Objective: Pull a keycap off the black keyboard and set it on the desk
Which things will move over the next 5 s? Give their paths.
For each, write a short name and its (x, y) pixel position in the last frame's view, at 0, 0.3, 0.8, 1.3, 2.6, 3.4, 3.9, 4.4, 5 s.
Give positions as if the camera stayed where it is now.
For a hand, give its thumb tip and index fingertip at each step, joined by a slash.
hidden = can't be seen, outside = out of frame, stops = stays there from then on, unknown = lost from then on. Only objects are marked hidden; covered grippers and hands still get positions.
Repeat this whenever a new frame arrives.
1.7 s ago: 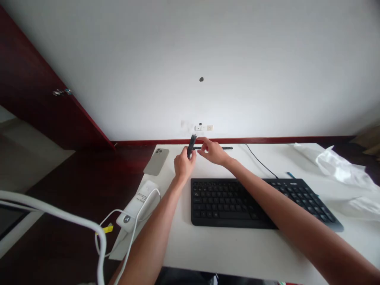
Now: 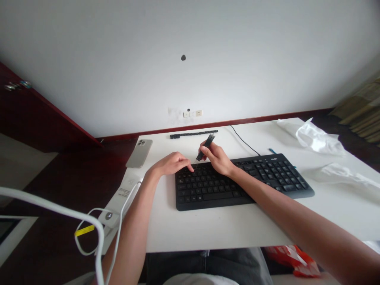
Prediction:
black keycap puller: (205, 147) (204, 149) (205, 150) (205, 149) (191, 165) (197, 174) (193, 172) (197, 173) (197, 175)
left hand: (191, 162)/(192, 173) (194, 163)/(191, 174) (192, 168)/(193, 173) (192, 170)/(194, 174) (191, 163)/(192, 166) (191, 178)/(196, 174) (190, 176)/(196, 173) unknown
right hand: (202, 147)/(201, 151) (201, 148)/(200, 152) (201, 148)/(202, 150) (199, 151)/(198, 146) (190, 174)/(191, 176) (183, 179)/(188, 185) (178, 171)/(193, 180) (181, 169)/(193, 180) (182, 170)/(190, 181)

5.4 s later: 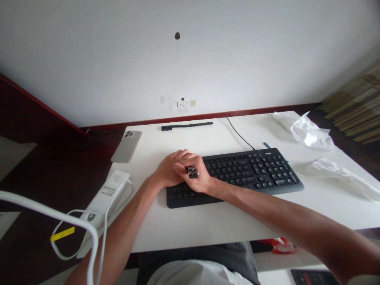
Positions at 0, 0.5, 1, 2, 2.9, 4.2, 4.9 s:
black keycap puller: (192, 172) (197, 165) (208, 136) (201, 141) (198, 142) (156, 133) (156, 133)
black keycap: hidden hidden hidden hidden (182, 152) (197, 149) (196, 147)
left hand: (191, 168)/(199, 162) (193, 169)/(195, 164) (197, 171)/(194, 160) (193, 164)/(193, 161) (194, 162)/(193, 151) (162, 135)/(165, 139) (163, 135)/(165, 139)
right hand: (175, 166)/(189, 177) (179, 159)/(192, 171) (192, 131)/(204, 144) (185, 138)/(197, 150) (183, 138)/(183, 147) (200, 147)/(196, 150) (200, 148)/(195, 148)

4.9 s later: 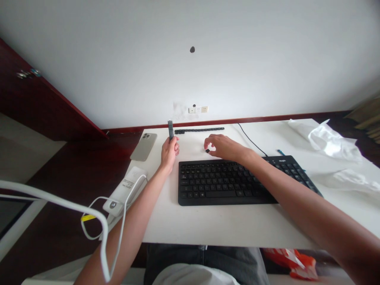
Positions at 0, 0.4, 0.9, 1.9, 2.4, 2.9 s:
black keycap: (207, 150) (208, 150) (201, 145) (189, 137) (186, 134) (186, 132)
right hand: (211, 151)/(206, 151) (211, 151)/(205, 151) (210, 150)/(206, 151) (195, 139)/(189, 138) (194, 137)/(187, 134) (193, 137)/(186, 133)

